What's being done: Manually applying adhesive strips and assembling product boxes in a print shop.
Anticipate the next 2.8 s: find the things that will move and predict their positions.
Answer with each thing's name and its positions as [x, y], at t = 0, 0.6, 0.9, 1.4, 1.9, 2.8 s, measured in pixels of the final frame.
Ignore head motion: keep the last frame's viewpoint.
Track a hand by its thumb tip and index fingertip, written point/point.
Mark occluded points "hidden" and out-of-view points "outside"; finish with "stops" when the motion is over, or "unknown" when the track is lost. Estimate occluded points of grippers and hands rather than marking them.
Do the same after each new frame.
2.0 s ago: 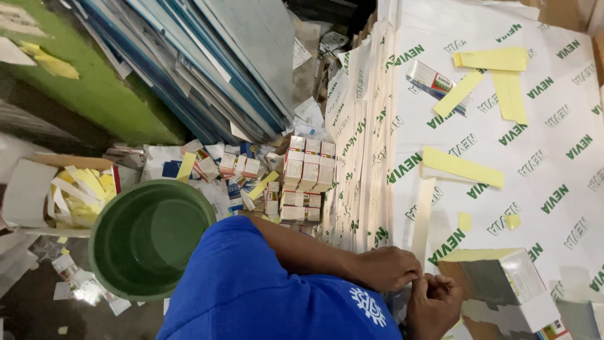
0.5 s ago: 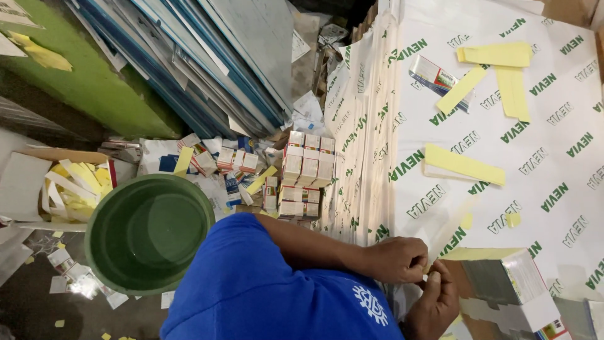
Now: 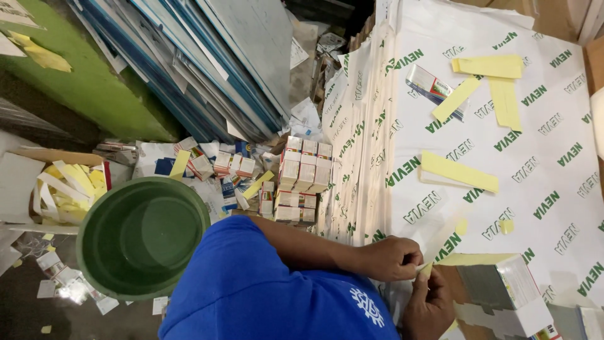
yellow-backed adhesive strip: [437, 241] [435, 241] [444, 245] [456, 212] [483, 211] [544, 305]
left hand: [415, 271]/[409, 266] [415, 274]/[417, 270] [420, 272]/[427, 267] [434, 245]/[424, 252] [455, 247]/[452, 251] [502, 308]/[485, 312]
right hand: [424, 272]/[426, 266] [429, 273]/[432, 270] [437, 268]/[441, 268] [441, 256]/[448, 256] [472, 308]/[479, 314] [449, 312]/[462, 309]

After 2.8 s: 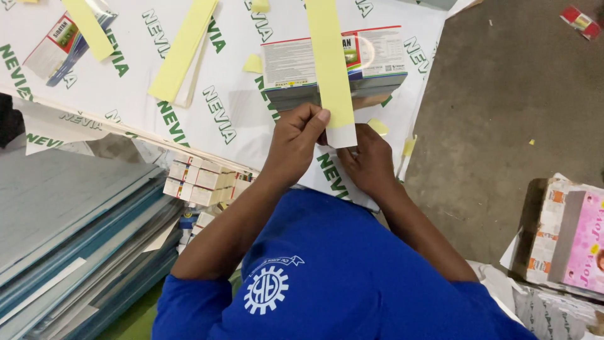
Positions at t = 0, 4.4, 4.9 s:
stack of Sidatan labels: hidden [356, 34] [322, 119]
left hand: [326, 114]/[330, 128] [244, 125]/[275, 105] [299, 132]/[311, 124]
right hand: [339, 148]/[339, 132] [405, 43]/outside unknown

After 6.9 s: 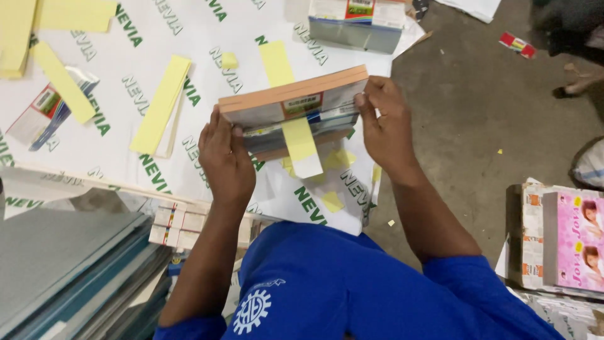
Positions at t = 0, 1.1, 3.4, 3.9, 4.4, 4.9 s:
yellow-backed adhesive strip: [297, 134] [297, 134] hidden hidden hidden [276, 113]
stack of Sidatan labels: [295, 99] [288, 100] [291, 106] [285, 109] stops
left hand: [233, 130]/[225, 108] [228, 127]/[227, 135] [276, 141]/[271, 126] [271, 142]/[266, 128] stops

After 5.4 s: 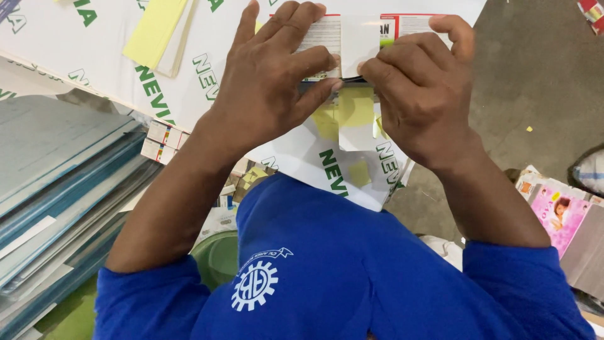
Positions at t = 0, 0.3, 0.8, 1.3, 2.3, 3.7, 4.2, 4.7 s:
yellow-backed adhesive strip: [359, 52] [354, 53] [344, 53] [335, 80] [340, 55] [336, 41] stops
stack of Sidatan labels: [364, 45] [360, 46] [352, 38] [345, 43] [342, 43] stops
yellow-backed adhesive strip: [155, 30] [155, 30] [155, 30] [155, 30] [155, 30] outside [209, 12] [240, 87]
left hand: [330, 88]/[322, 69] [327, 87]/[318, 64] [317, 79]/[323, 58] [315, 85]/[325, 59] [317, 83]/[310, 35] [130, 45]/[121, 56] [188, 90]/[195, 104] [247, 157]/[248, 152]
right hand: [377, 74]/[367, 71] [386, 82]/[366, 75] [366, 111]/[359, 88] [346, 52]/[365, 41] [323, 9]/outside outside [277, 236]/[274, 211] [253, 153]/[251, 110]

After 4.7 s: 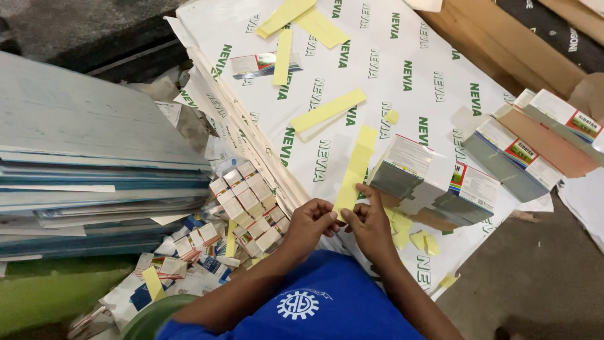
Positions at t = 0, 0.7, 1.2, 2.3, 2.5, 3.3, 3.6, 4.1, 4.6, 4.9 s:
yellow-backed adhesive strip: [356, 172] [332, 186] [337, 177] [313, 177] [317, 170] [338, 188] [335, 188] [340, 165] [344, 169] [345, 151]
left hand: [334, 213]/[335, 211] [336, 215]/[336, 216] [337, 221]/[338, 221] [341, 222]/[344, 218] [341, 217]/[342, 215] [338, 217]/[336, 216] [338, 218]/[338, 214] [339, 205]/[344, 208] [339, 201]/[342, 210] [357, 193]/[360, 193]
right hand: [343, 212]/[356, 187] [340, 220]/[348, 200] [342, 222]/[352, 201] [347, 217]/[354, 213] [345, 215]/[354, 210] [351, 212]/[351, 202] [348, 212]/[347, 206] [349, 204]/[350, 202] [372, 210]/[373, 208] [413, 228]/[422, 228]

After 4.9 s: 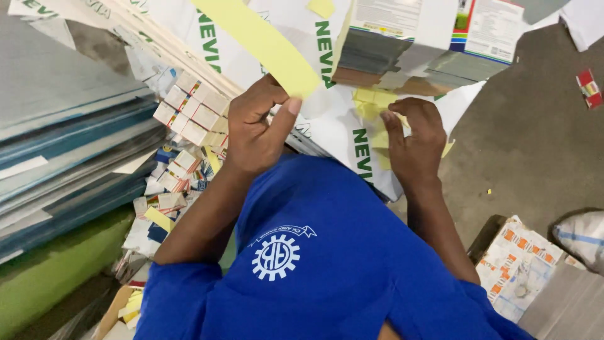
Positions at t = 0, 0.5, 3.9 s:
yellow-backed adhesive strip: [255, 40] [437, 41] [423, 69]
left hand: [299, 101]/[304, 99] [405, 93]/[400, 107] [274, 41]/[290, 55]
right hand: [388, 113]/[398, 108] [378, 128]/[383, 112] unknown

